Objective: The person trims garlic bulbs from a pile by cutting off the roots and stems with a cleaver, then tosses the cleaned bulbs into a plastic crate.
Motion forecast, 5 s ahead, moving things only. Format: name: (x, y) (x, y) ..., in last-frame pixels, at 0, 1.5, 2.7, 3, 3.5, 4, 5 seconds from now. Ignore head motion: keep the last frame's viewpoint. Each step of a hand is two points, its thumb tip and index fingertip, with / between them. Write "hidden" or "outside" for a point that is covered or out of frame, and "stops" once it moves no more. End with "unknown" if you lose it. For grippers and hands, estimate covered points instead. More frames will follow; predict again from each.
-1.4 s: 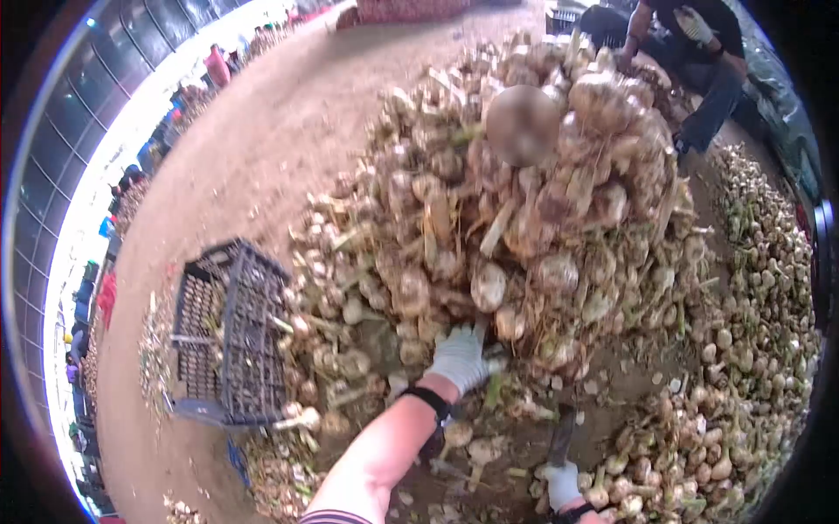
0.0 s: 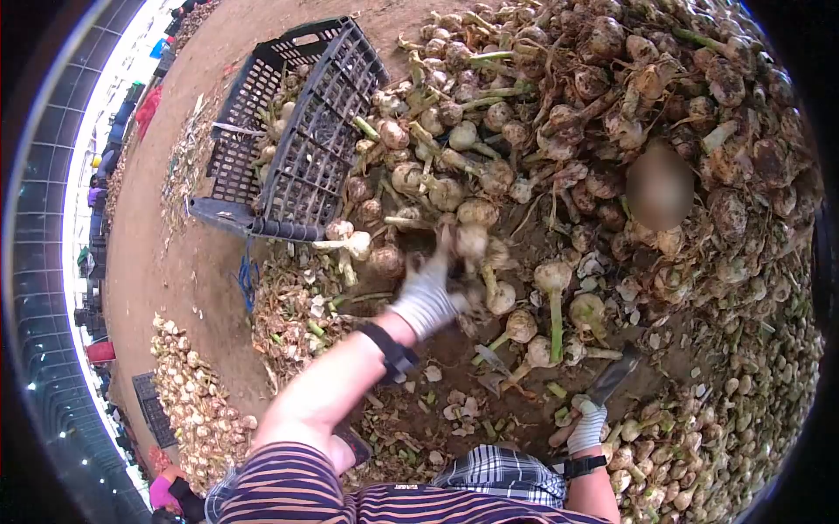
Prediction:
left hand: (479, 287)/(446, 231) (244, 161)/(276, 165) (284, 135)/(248, 114) (579, 300)/(594, 257) (521, 361)/(522, 328) (530, 262)/(526, 225) (568, 193)/(542, 180)

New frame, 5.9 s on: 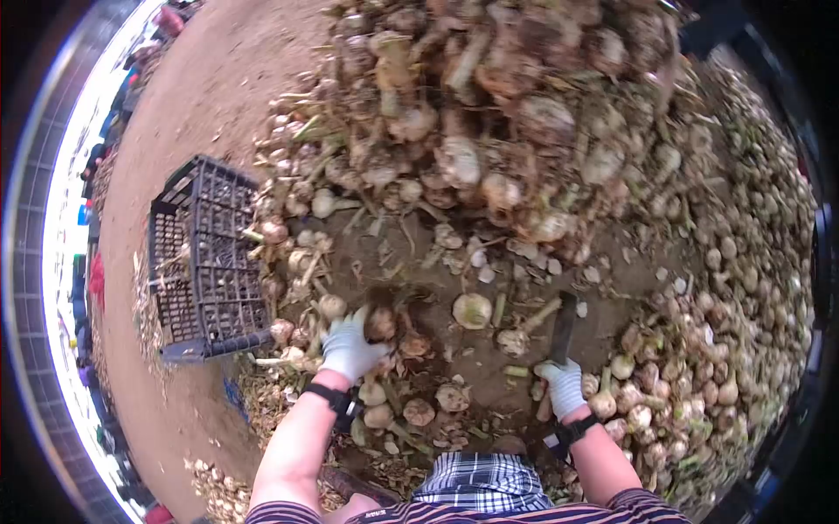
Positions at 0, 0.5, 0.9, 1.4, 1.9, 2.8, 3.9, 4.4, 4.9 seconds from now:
steel cleaver: (562, 331) (563, 333) (562, 331) (564, 345) (571, 333) (577, 340) (586, 344) stops
left hand: (384, 348)/(364, 306) (592, 221)/(646, 163) (533, 240)/(554, 188) (570, 271)/(581, 221) (530, 297)/(542, 252) (497, 346)/(489, 305) (470, 344)/(455, 314) (538, 260)/(554, 224) (382, 356)/(386, 313)
right hand: (538, 367)/(544, 365) (539, 369)/(546, 367) (538, 366)/(542, 366) (543, 364)/(545, 364) (544, 367)/(549, 368) (547, 368)/(548, 366) stops

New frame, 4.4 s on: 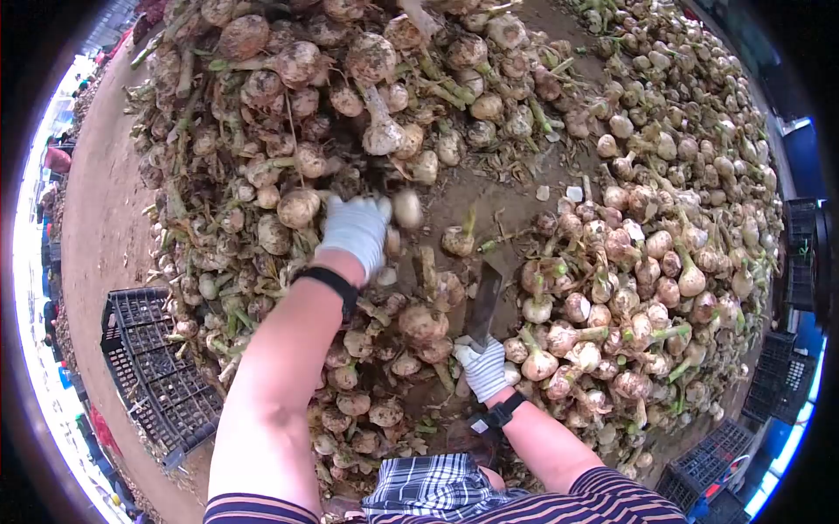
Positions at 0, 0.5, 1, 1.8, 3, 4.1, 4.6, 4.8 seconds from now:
left hand: (375, 254)/(378, 210) (292, 398)/(280, 360) (464, 247)/(456, 218) (428, 274)/(405, 228) (329, 327)/(309, 286) (355, 384)/(346, 353) (273, 281)/(226, 243) (286, 229)/(263, 189)

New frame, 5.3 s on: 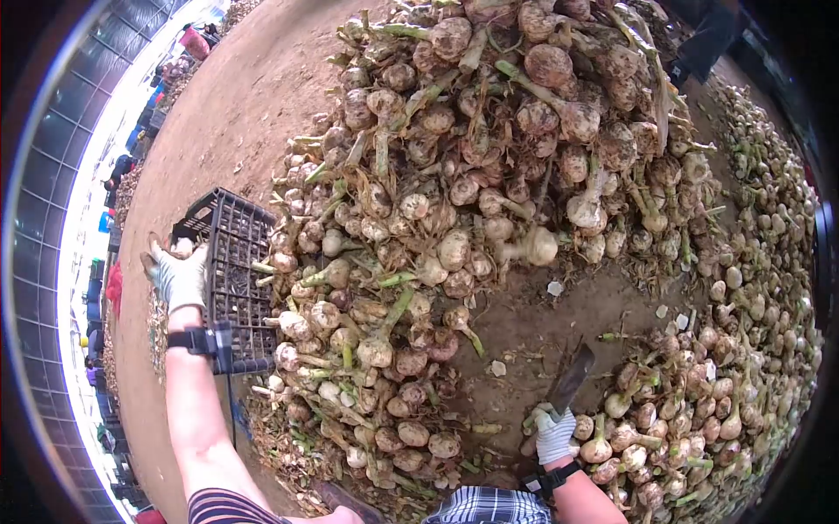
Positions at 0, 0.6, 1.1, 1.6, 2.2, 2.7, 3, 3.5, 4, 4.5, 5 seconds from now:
steel cleaver: (570, 380) (570, 380) (569, 380) (567, 378) (576, 395) (527, 426) (480, 438) (507, 415) (511, 415) (548, 412) (580, 408)
tan garlic bulb: hidden (555, 292) (555, 292) (539, 320) (519, 352) (496, 407) (480, 408) (475, 502) (454, 435) (422, 402) hidden
left hand: (205, 240)/(169, 228) (443, 310)/(451, 271) (505, 272)/(502, 236) (567, 310)/(555, 267) (504, 366)/(532, 333) (498, 436)/(500, 382) (472, 408)/(491, 397) (485, 514)/(491, 458) (437, 437)/(453, 405) (450, 410)/(453, 393) (547, 315)/(559, 304)
right hand: (538, 411)/(540, 411) (536, 410)/(541, 407) (534, 411)/(540, 409) (533, 410)/(539, 407) (543, 425)/(541, 422) (552, 452)/(557, 449) (522, 459)/(530, 452) (532, 437)/(539, 436) (511, 453)/(513, 448) (517, 459)/(521, 451) (549, 453)/(554, 443)

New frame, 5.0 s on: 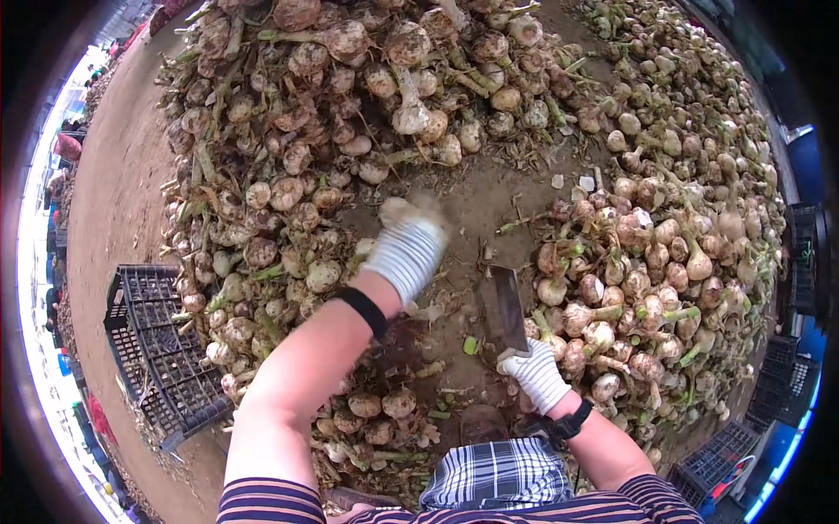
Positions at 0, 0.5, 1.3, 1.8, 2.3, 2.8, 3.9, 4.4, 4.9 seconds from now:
steel cleaver: (507, 310) (487, 315) (386, 401) (391, 420) (447, 335) (421, 348) (478, 333) (396, 381) (426, 340)
dirt-streaked garlic bulb: (399, 214) (402, 270) (377, 370) (373, 404) (322, 410) (364, 406) hidden hidden hidden
white garlic bulb with green stem: (372, 247) (372, 247) (372, 247) (372, 247) (372, 247) (372, 247) (384, 272) (388, 340) (367, 415)
left hand: (421, 232)/(429, 217) (387, 295)/(381, 266) (404, 391)/(380, 344) (407, 410)/(398, 393) (373, 421)/(323, 383) (349, 400)/(372, 381) (394, 304)/(368, 255) (406, 367)/(378, 319) (380, 415)/(354, 388)
right hand: (498, 369)/(499, 357) (501, 345)/(507, 342) (440, 403)/(444, 393) (437, 413)/(439, 399) (478, 351)/(486, 349) (450, 392)/(452, 385) (489, 355)/(497, 349) (454, 386)/(459, 376) (464, 365)/(474, 359)

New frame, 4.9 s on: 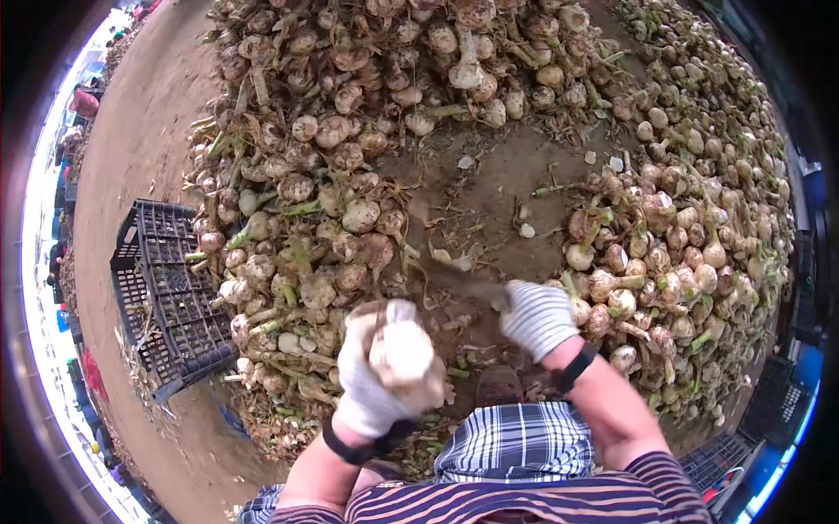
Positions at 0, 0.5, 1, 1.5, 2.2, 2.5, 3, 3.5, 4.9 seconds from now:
steel cleaver: (463, 284) (458, 290) (465, 298) (502, 270) (468, 274) (435, 311) (460, 276) (468, 262) (499, 260)
white garlic bulb with green stem: (401, 351) (403, 317) (376, 269) hidden hidden hidden hidden hidden hidden
large garlic bulb with thick stem: (361, 216) (361, 216) (361, 216) (361, 216) (408, 229) (404, 274) (403, 389) (385, 287) hidden
left hand: (430, 337)/(404, 307) (398, 324)/(406, 292) (417, 291)/(410, 260) (345, 220)/(373, 191) (412, 257)/(396, 193) (434, 312)/(412, 259) (424, 399)/(406, 333) (369, 305)/(381, 259) (413, 255)/(387, 217)
right hand: (499, 312)/(508, 308) (492, 333)/(491, 320) (503, 332)/(504, 322) (512, 319)/(516, 303) (511, 304)/(518, 295) (490, 322)/(498, 313) (497, 304)/(498, 296) (467, 325)/(466, 313) (504, 303)/(504, 301)

